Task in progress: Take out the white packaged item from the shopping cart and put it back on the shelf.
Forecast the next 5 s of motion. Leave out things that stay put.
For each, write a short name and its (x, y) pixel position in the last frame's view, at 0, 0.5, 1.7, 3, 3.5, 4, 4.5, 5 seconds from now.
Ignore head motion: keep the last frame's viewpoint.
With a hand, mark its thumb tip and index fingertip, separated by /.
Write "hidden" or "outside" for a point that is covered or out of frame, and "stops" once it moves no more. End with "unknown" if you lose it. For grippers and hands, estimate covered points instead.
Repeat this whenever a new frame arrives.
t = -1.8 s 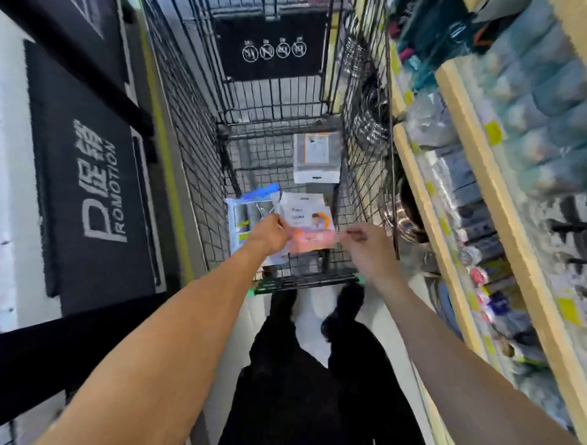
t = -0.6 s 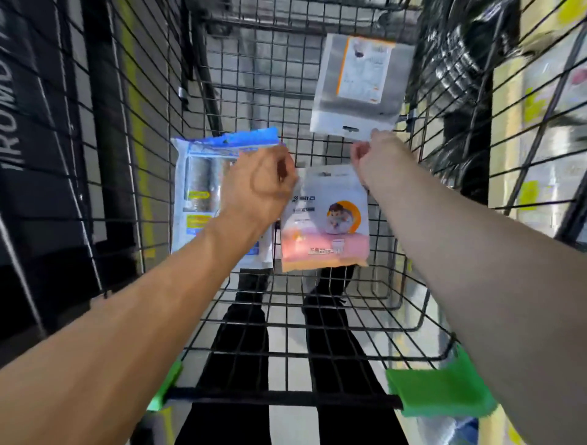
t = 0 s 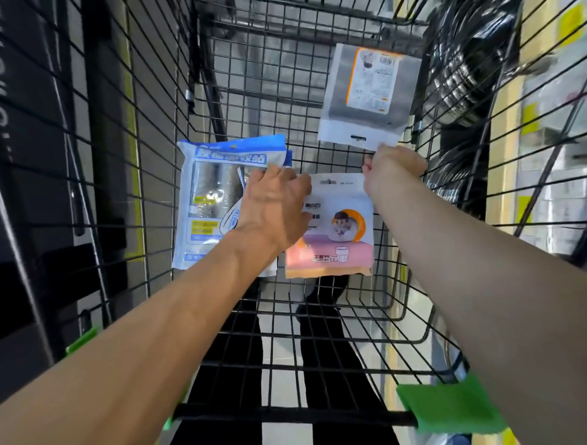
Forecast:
white and gray package: (369, 97) (357, 96) (348, 217) hidden hidden hidden hidden hidden
white and pink package: (330, 226) (330, 226) (346, 272) hidden hidden hidden hidden hidden
left hand: (310, 205)/(307, 183) (291, 180)/(299, 142) (324, 236)/(298, 217) unknown
right hand: (380, 157)/(383, 148) (378, 140)/(383, 141) (347, 222)/(369, 224) unknown

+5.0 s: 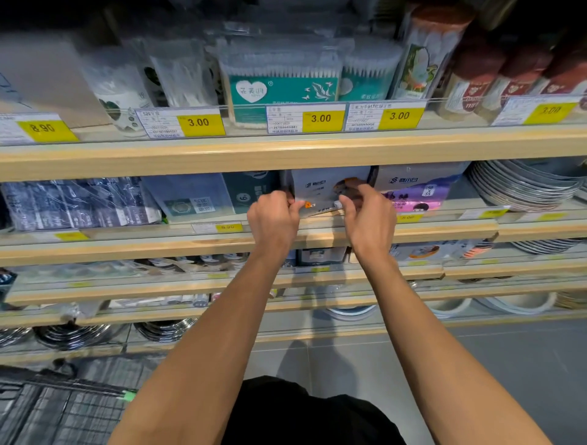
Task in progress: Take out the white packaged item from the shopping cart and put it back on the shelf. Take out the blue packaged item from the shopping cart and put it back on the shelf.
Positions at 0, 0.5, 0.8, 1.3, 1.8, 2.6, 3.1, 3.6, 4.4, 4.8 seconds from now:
white and gray package: (326, 191) (324, 191) (316, 189) (310, 190) stops
blue and white pack of trash bags: outside outside outside outside outside outside outside outside outside (97, 389)
left hand: (301, 194)/(288, 204) (297, 187)/(293, 199) (285, 190)/(286, 191) (319, 191)/(314, 218) (279, 231)/(290, 255) outside outside outside outside (104, 417)/(99, 385)
right hand: (345, 192)/(353, 188) (343, 189)/(355, 180) (328, 193)/(333, 192) (413, 195)/(451, 183) (399, 203)/(422, 202) outside outside outside outside/(56, 414) (157, 391)/(162, 369)

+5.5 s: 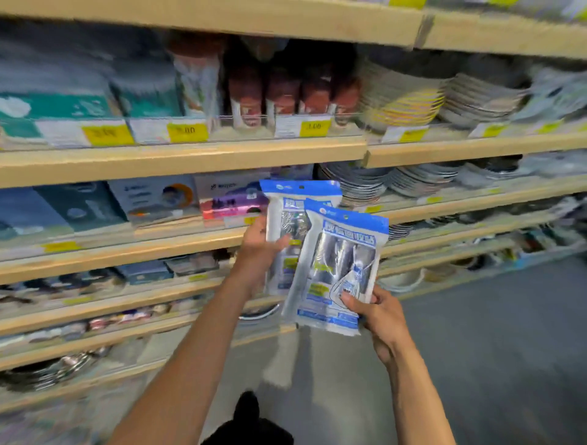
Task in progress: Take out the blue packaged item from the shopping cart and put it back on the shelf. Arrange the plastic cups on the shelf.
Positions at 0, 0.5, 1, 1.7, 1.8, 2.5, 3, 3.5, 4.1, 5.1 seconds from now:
blue and white pack of trash bags: (337, 268) (357, 223) (352, 220) (352, 236) (353, 235) (345, 221) (308, 190) (310, 184) (315, 181) hidden
blue and white pack of trash bags: (295, 225) (317, 183) (319, 185) (324, 176) (324, 173) (324, 173) hidden hidden hidden hidden
left hand: (290, 240)/(285, 224) (290, 178)/(281, 182) (286, 176)/(276, 187) (295, 189)/(289, 196) (296, 204)/(294, 207) (297, 188)/(306, 206) (296, 207)/(277, 187) (293, 192)/(282, 196) (243, 231)/(241, 236) outside
right hand: (341, 302)/(342, 287) (358, 250)/(357, 238) (358, 245)/(356, 233) (360, 261)/(358, 245) (361, 260)/(358, 244) (353, 243)/(352, 229) (309, 183)/(314, 177) (325, 183)/(332, 188) (268, 216)/(275, 220) outside

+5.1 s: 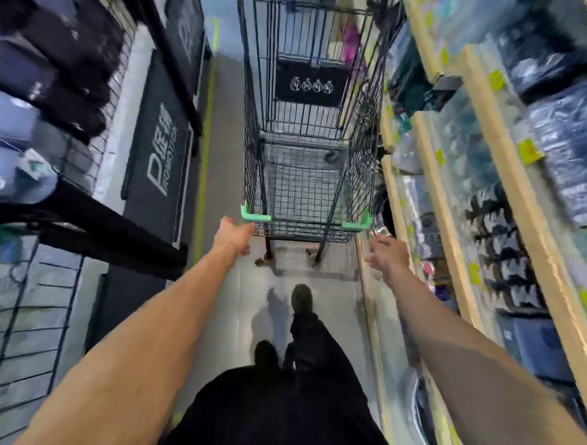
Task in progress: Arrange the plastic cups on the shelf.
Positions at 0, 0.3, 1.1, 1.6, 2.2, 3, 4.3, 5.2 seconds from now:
wire shopping cart with green corners: (307, 147) (306, 157) (283, 109) (265, 34) outside outside stops
left hand: (253, 225)/(240, 224) (258, 202)/(241, 201) (213, 122)/(213, 124) (214, 53)/(210, 55) outside outside (451, 3)/(453, 3) (453, 0)/outside
right hand: (367, 247)/(364, 245) (356, 217)/(366, 218) (326, 149)/(334, 148) (310, 68)/(311, 67) outside/(308, 2) outside (480, 17)/(477, 41) (459, 17)/(485, 30)

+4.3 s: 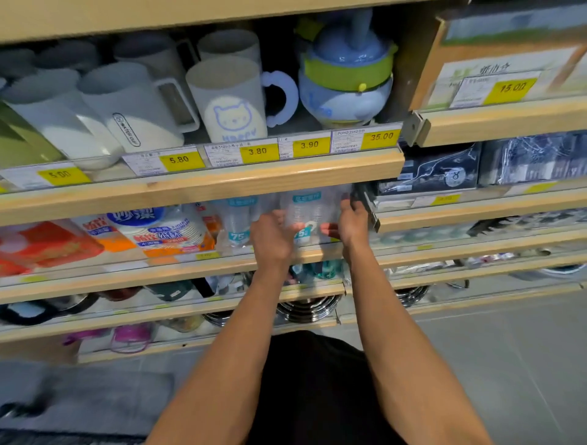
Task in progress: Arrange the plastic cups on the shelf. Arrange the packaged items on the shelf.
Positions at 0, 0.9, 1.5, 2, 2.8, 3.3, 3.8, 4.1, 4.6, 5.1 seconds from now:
clear pack of plastic cups with teal label: (316, 213) (323, 215) (330, 209) (330, 210) (316, 212) (314, 210) (321, 207) stops
left hand: (301, 224)/(290, 219) (301, 221)/(285, 215) (281, 218)/(277, 229) (246, 219)/(218, 224) (219, 235)/(210, 229) (249, 225)/(251, 226) (251, 234)/(249, 233) (220, 234)/(208, 227) (220, 235)/(210, 232) (490, 196)/(487, 189)
right hand: (343, 196)/(347, 200) (327, 217)/(356, 193) (343, 209)/(362, 194) (341, 219)/(360, 203) (317, 197)/(328, 195) (311, 206)/(312, 199) (303, 218)/(295, 210) (320, 234)/(310, 232) (386, 257)/(370, 256) (524, 200)/(524, 191)

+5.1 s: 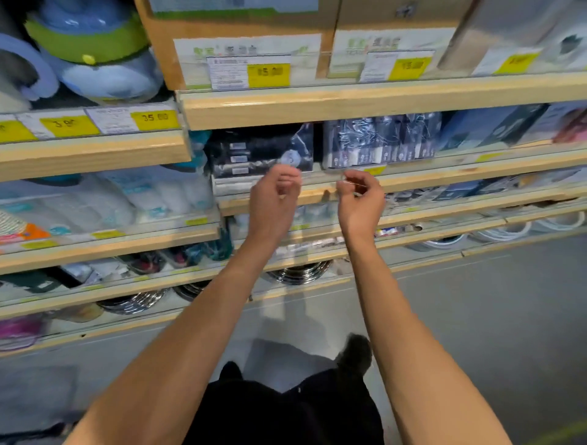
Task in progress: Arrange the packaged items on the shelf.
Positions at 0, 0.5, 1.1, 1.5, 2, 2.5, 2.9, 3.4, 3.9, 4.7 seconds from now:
clear pack of dark gray rolls: (382, 140) (379, 141) (374, 143) (368, 142) stops
blue and dark green package: (486, 128) (486, 128) (486, 128) (486, 128) (486, 128) (489, 126) (493, 125) (497, 127) stops
left hand: (298, 180)/(299, 173) (344, 145)/(331, 151) (345, 150)/(328, 153) (347, 162)/(342, 158) (494, 150)/(461, 129) (479, 137)/(457, 142) (471, 143)/(460, 139) (490, 151)/(465, 133) (490, 151)/(467, 132) (569, 132)/(553, 124)
right hand: (342, 183)/(343, 175) (443, 139)/(447, 139) (418, 147)/(424, 151) (428, 151)/(436, 140) (528, 137)/(526, 129) (532, 130)/(536, 132) (535, 132)/(530, 133) (534, 142)/(522, 126) (539, 148)/(535, 129) outside/(586, 127)

